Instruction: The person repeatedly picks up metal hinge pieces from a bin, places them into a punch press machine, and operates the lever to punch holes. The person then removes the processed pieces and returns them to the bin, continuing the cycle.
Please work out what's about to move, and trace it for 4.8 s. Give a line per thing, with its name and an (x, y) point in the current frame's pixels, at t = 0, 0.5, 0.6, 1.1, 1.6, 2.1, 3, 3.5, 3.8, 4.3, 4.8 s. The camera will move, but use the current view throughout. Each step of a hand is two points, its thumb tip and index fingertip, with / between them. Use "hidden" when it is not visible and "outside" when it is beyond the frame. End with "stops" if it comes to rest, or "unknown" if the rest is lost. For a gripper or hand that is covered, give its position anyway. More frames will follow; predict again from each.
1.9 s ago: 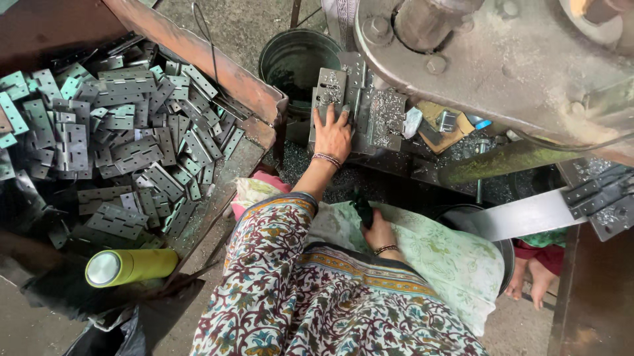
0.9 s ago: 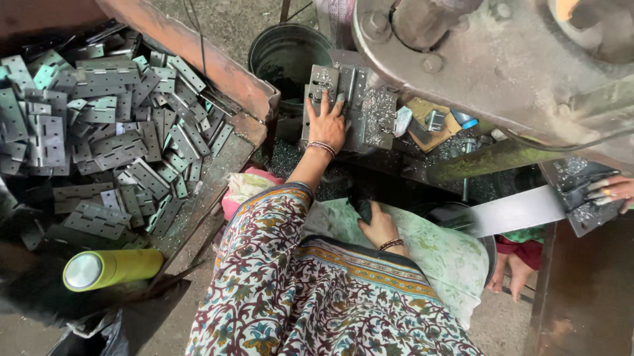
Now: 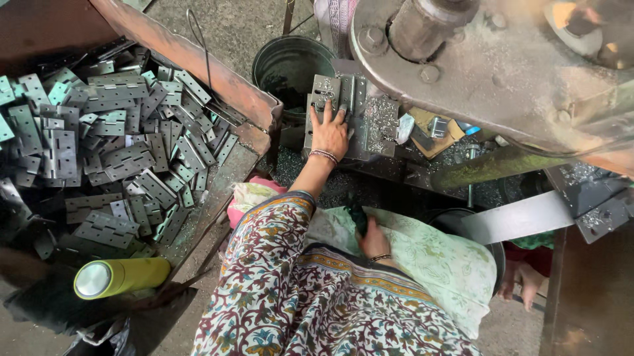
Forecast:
black-handled press lever: (358, 217) (358, 214) (363, 213) (370, 215) (373, 212) (373, 205) (365, 199) (356, 216) (360, 212) (355, 215) (361, 218)
steel hinge with holes: (351, 96) (353, 93) (352, 98) (353, 133) (358, 136) (366, 149) (351, 130) (352, 127) (351, 121) (352, 114) (352, 108)
left hand: (347, 129)/(342, 126) (349, 129)/(341, 121) (348, 134)/(341, 128) (349, 167)/(342, 160) (352, 166)/(351, 159) (346, 150)/(346, 144) (348, 151)/(343, 147) (353, 146)/(344, 141) (348, 146)/(346, 136) (350, 142)/(344, 138) (346, 134)/(344, 130)
right hand: (355, 230)/(369, 213) (357, 229)/(367, 213) (361, 228)/(372, 214) (368, 228)/(380, 211) (370, 229)/(384, 209) (379, 179)/(388, 168) (365, 203)/(369, 188) (352, 227)/(366, 209) (360, 229)/(370, 207) (356, 232)/(366, 213) (363, 233)/(373, 214)

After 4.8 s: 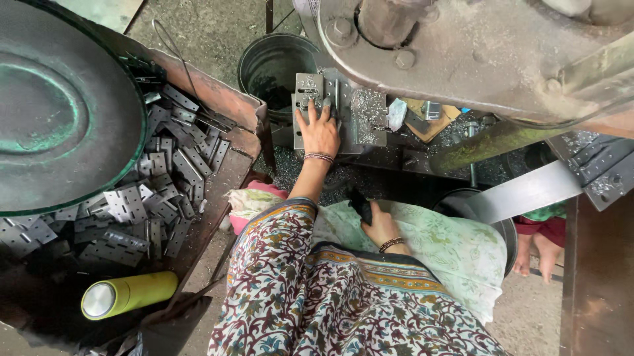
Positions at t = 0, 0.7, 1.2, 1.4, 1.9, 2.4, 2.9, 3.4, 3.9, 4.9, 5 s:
black-handled press lever: (362, 208) (363, 201) (360, 199) (361, 197) (361, 189) (363, 190) (360, 191) (357, 192) (355, 193) (354, 203) (355, 198)
steel hinge with holes: (337, 98) (337, 86) (346, 75) (330, 83) (330, 83) (330, 83) (330, 83) (330, 83) (327, 77) (332, 68) (331, 62)
steel hinge with holes: hidden hidden hidden hidden hidden (122, 187) (146, 140) (328, 118) (331, 116) (331, 107) (330, 102)
left hand: (333, 126)/(330, 122) (340, 124)/(332, 122) (342, 123)/(335, 117) (317, 123)/(308, 116) (203, 176)/(188, 170) (155, 190)/(141, 189) (176, 163)/(173, 150) (347, 157)/(348, 148) (333, 141)/(327, 136) (333, 132)/(329, 126) (333, 132)/(328, 129)
right hand: (364, 222)/(372, 203) (364, 217)/(373, 200) (356, 214)/(365, 194) (356, 208)/(364, 190) (358, 210)/(366, 192) (361, 209)/(369, 191) (358, 209)/(365, 189) (355, 206)/(366, 188) (352, 207)/(363, 184) (350, 210)/(360, 191) (350, 209)/(359, 192)

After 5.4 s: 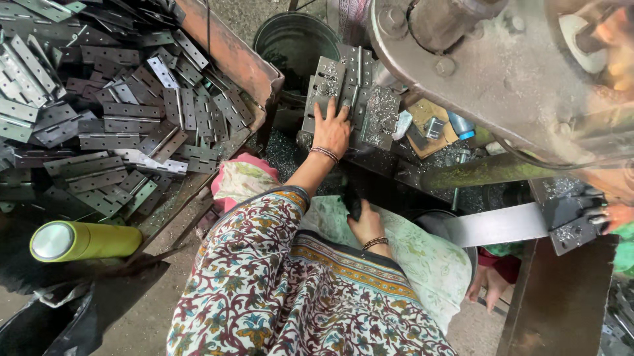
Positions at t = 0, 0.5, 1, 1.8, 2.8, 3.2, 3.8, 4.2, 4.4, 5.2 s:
steel hinge with holes: (353, 103) (356, 100) (357, 99) (359, 80) (359, 84) (353, 109) (354, 131) (364, 143) (364, 136) (348, 120)
left hand: (348, 129)/(346, 124) (345, 127)/(343, 122) (350, 122)/(345, 119) (348, 117)/(343, 114) (347, 118)/(343, 113) (344, 144)/(340, 140) (343, 152)/(344, 143) (342, 141)/(346, 135) (340, 135)/(337, 125) (345, 140)/(338, 140)
right hand: (350, 217)/(363, 200) (345, 218)/(356, 202) (339, 220)/(352, 205) (344, 220)/(355, 206) (342, 219)/(356, 201) (353, 219)/(365, 201) (351, 222)/(366, 204) (371, 170)/(380, 159) (384, 153)/(394, 148) (351, 229)/(365, 204)

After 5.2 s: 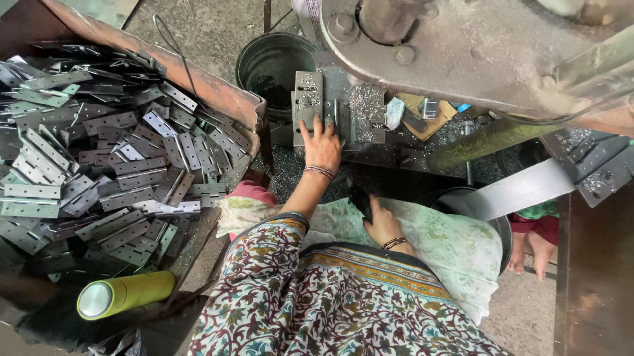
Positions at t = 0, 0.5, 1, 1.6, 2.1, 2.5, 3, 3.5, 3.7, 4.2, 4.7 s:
steel hinge with holes: (337, 117) (338, 113) (338, 99) (336, 93) (335, 92) (338, 86) (337, 83) (333, 93) stops
steel hinge with holes: (166, 208) (166, 208) (166, 208) (166, 208) (166, 208) (166, 208) (166, 208) (166, 208) (149, 209) (169, 189) (169, 181)
left hand: (337, 138)/(331, 140) (337, 139)/(332, 137) (335, 130)/(332, 125) (330, 122)/(330, 119) (336, 131)/(331, 127) (336, 124)/(331, 122) (326, 129)/(320, 114) (208, 182)/(205, 176) (188, 193)/(184, 188) (183, 193)/(182, 191) (182, 176)/(173, 175)

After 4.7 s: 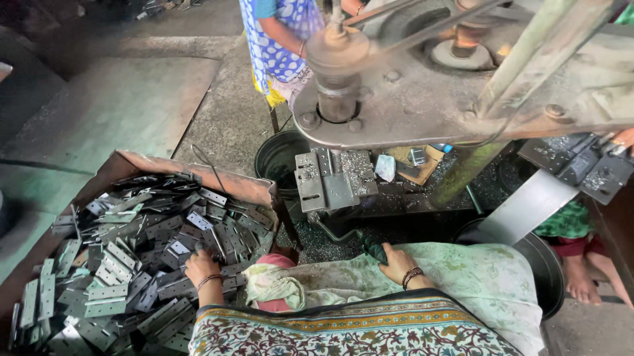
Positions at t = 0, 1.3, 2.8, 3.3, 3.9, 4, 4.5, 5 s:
black-handled press lever: (374, 248) (364, 252) (352, 238) (352, 238) (371, 254) (372, 254) (371, 259) (368, 260)
steel hinge with holes: (330, 162) (330, 162) (326, 162) (325, 160) (327, 156) (328, 155) (326, 153) (324, 150)
steel hinge with holes: (198, 254) (318, 186) (330, 187) (325, 192) (325, 186) (326, 184) (324, 183) (321, 178)
left hand: (209, 250)/(202, 251) (339, 213)/(337, 206) (331, 219)/(327, 211) (335, 214)/(327, 206) (333, 204)/(327, 201) (331, 204)/(328, 200) (333, 200)/(328, 198) (329, 196)/(327, 191)
right hand: (382, 265)/(385, 246) (367, 267)/(374, 246) (347, 243)/(344, 199) (354, 247)/(351, 211) (377, 268)/(377, 239) (377, 271)/(380, 247) (371, 270)/(376, 246) (372, 273)/(377, 254)

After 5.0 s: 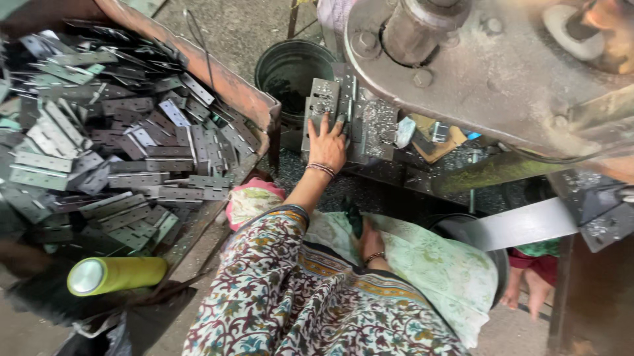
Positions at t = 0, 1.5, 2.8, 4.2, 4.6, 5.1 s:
black-handled press lever: (354, 219) (356, 223) (362, 218) (368, 219) (367, 210) (367, 210)
steel hinge with holes: (349, 121) (354, 101) (354, 96) (352, 143) stops
left hand: (342, 142)/(341, 136) (349, 134)/(343, 129) (349, 127)/(344, 124) (345, 163)/(340, 158) (338, 155)/(338, 150) (333, 140)/(328, 131)
right hand: (352, 231)/(364, 215) (353, 233)/(366, 216) (360, 229)/(370, 212) (365, 233)/(377, 214) (372, 204)/(383, 190) (366, 166)/(368, 153)

